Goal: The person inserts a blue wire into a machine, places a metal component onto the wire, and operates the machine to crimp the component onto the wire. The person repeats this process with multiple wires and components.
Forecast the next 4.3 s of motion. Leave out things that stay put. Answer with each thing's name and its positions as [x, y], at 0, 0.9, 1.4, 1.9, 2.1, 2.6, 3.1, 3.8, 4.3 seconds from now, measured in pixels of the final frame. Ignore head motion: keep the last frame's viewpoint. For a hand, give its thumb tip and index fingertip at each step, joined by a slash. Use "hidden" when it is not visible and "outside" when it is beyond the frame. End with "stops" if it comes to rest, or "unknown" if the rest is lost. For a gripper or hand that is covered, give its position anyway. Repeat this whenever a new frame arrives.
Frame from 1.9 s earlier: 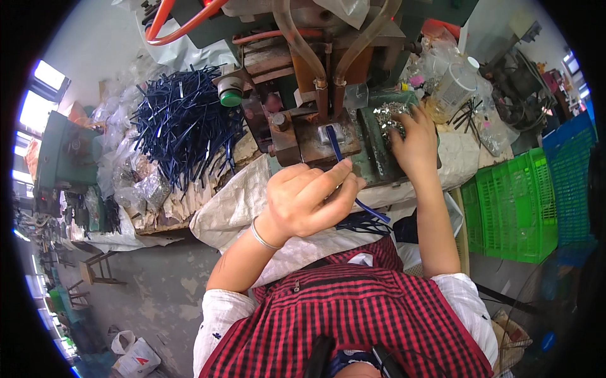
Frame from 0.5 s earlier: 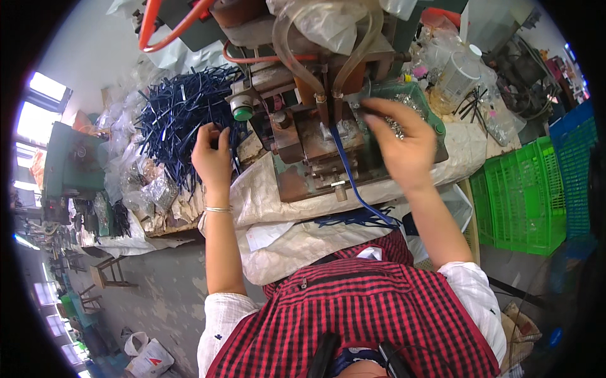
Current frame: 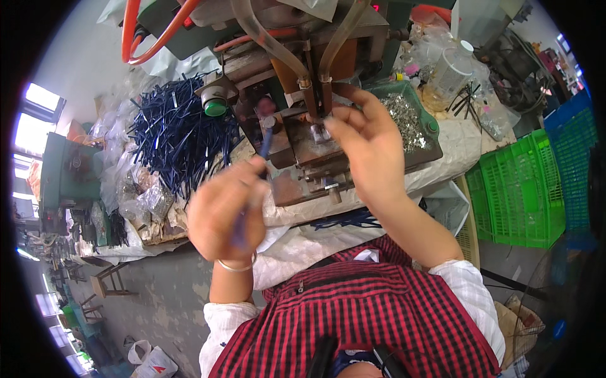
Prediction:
blue wire: [263, 153] [343, 187] [343, 187] [343, 187] [343, 187] hidden hidden hidden hidden
blue wire: hidden hidden hidden [224, 153] [226, 147] [348, 198] [344, 189] stops
left hand: [266, 178]/[251, 178] [270, 205]/[270, 199] [220, 154]/[213, 155] [217, 155]/[216, 158] [216, 151]/[209, 151] [350, 185]/[341, 184] [301, 208]/[298, 206] [207, 158]/[205, 154] [222, 152]/[226, 159]
right hand: [325, 130]/[334, 93] [391, 116]/[396, 112] [411, 118]/[414, 116] [333, 124]/[333, 122] [328, 123]/[326, 119] [396, 124]/[388, 119] [420, 121]/[420, 119] [420, 136]/[420, 130] [331, 120]/[335, 97]

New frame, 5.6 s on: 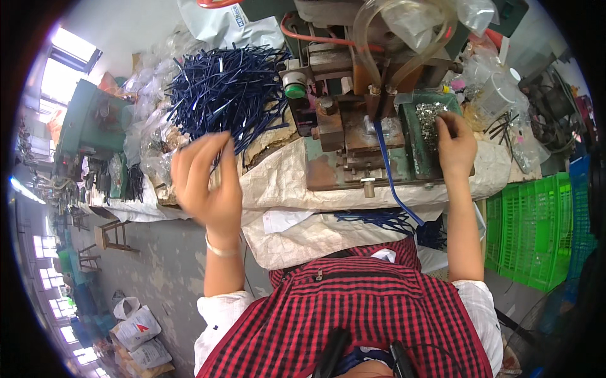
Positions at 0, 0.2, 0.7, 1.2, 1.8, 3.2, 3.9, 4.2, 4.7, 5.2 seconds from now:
blue wire: hidden hidden [256, 102] [303, 157] [397, 188] [389, 180] hidden hidden hidden hidden
blue wire: hidden hidden hidden hidden hidden hidden [338, 137] [387, 183] stops
left hand: [238, 142]/[237, 137] [265, 118]/[264, 113] [263, 105]/[256, 103] [318, 150]/[311, 151] [391, 174]/[391, 176] [250, 120]/[247, 121] [327, 164]/[325, 157] [382, 165]/[386, 163] [299, 127]/[291, 118] [290, 93]/[281, 90]
right hand: [439, 120]/[441, 115] [433, 119]/[434, 114] [419, 125]/[420, 115] [382, 120]/[395, 90] [439, 132]/[444, 129] [386, 117]/[387, 97] [453, 162]/[461, 153] [443, 125]/[448, 126] [450, 132]/[451, 127] [447, 140]/[447, 134]

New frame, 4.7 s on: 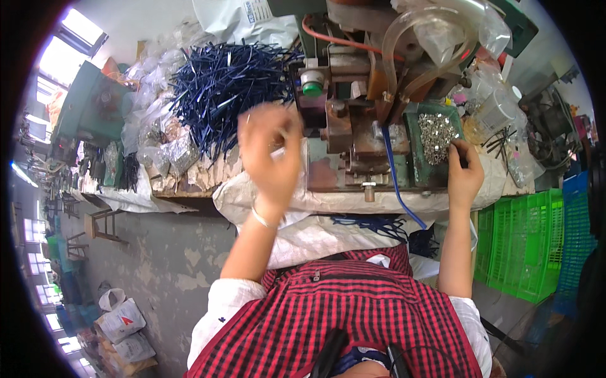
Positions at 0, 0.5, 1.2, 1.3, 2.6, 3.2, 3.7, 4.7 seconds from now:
blue wire: hidden hidden hidden hidden [384, 186] [396, 183] [396, 183] hidden
left hand: [310, 126]/[303, 116] [300, 93]/[291, 89] [258, 133]/[255, 131] [258, 131]/[255, 131] [394, 148]/[393, 171] [298, 95]/[289, 90] [302, 94]/[292, 90] [247, 101]/[251, 95]
right hand: [451, 145]/[452, 140] [448, 152]/[448, 147] [395, 121]/[406, 99] [394, 119]/[406, 97] [452, 133]/[455, 129] [441, 138]/[441, 133] [441, 148]/[441, 142] [428, 154]/[435, 130]

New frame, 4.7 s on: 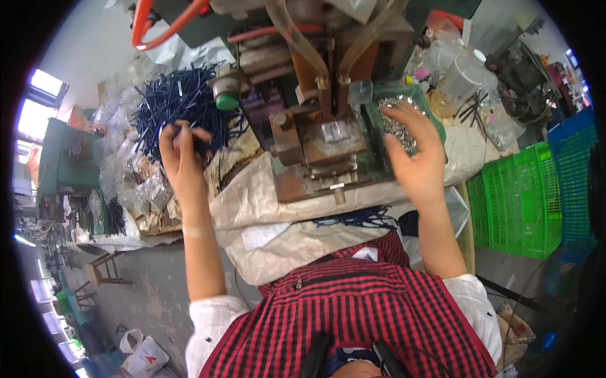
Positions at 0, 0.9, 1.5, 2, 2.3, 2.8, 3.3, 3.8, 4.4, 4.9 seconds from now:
blue wire: [192, 135] [351, 188] [351, 188] [351, 188] [351, 188] hidden hidden hidden hidden hidden
blue wire: hidden hidden hidden hidden [249, 136] [347, 185] [351, 188] [351, 188] [351, 188] hidden
blue wire: hidden hidden hidden hidden hidden hidden hidden hidden [220, 147] [353, 191]
left hand: [195, 133]/[199, 126] [316, 173]/[316, 173] [259, 141]/[240, 136] [212, 147]/[208, 144] [238, 161]/[239, 159] [355, 199]/[364, 190] [233, 217]/[228, 211] [203, 157]/[202, 153] [211, 141]/[216, 149] [355, 182]/[353, 178]
right hand: [390, 142]/[391, 115] [431, 127]/[429, 120] [422, 136]/[420, 129] [345, 115]/[354, 93] [336, 121]/[346, 90] [415, 121]/[420, 104] [404, 123]/[408, 121] [427, 135]/[427, 130] [339, 117]/[343, 92] [392, 122]/[391, 105]

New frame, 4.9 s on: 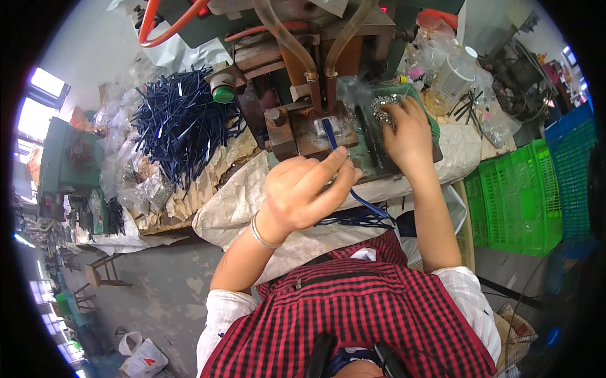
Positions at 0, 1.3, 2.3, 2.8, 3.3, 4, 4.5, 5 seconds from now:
blue wire: hidden hidden hidden hidden hidden [213, 148] [346, 181] [344, 178]
left hand: [348, 175]/[346, 170] [205, 131]/[202, 132] [336, 173]/[341, 172] [284, 199]/[286, 195] [217, 141]/[209, 144] [208, 146]/[204, 145] [350, 170]/[347, 167] [276, 182]/[275, 173]
right hand: [387, 120]/[386, 104] [408, 130]/[408, 123] [398, 125]/[402, 113] [398, 118]/[402, 113] [411, 124]/[414, 119] [336, 113]/[337, 87] [392, 122]/[395, 109] [417, 126]/[415, 120]

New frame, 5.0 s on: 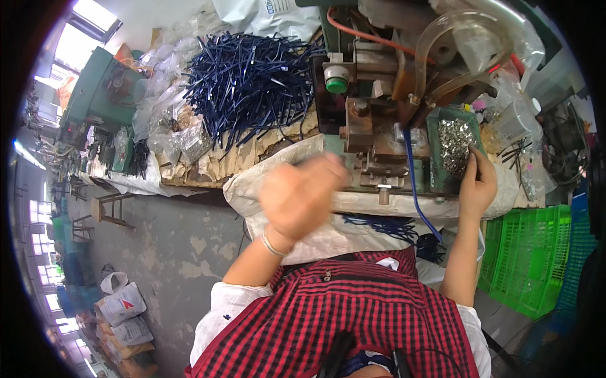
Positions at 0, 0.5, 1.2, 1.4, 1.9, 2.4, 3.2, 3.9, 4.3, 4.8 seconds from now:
blue wire: hidden hidden [262, 105] [339, 129] [403, 195] [405, 191] [405, 191] hidden hidden hidden
blue wire: hidden hidden hidden hidden hidden hidden [278, 110] [396, 191] [411, 192] [411, 188]
left hand: [336, 171]/[341, 162] [289, 106]/[296, 90] [261, 107]/[265, 102] [333, 151]/[339, 147] [397, 194]/[411, 191] [250, 147]/[252, 142] [278, 110]/[278, 109] [387, 172]/[400, 164] [404, 179]/[412, 177] [287, 108]/[286, 103]
right hand: [471, 156]/[471, 150] [468, 163]/[469, 156] [411, 126]/[425, 102] [411, 127]/[425, 99] [455, 149]/[459, 144] [476, 155]/[474, 147] [427, 129]/[428, 116] [431, 140]/[439, 114] [442, 146]/[448, 138] [454, 136]/[456, 132]

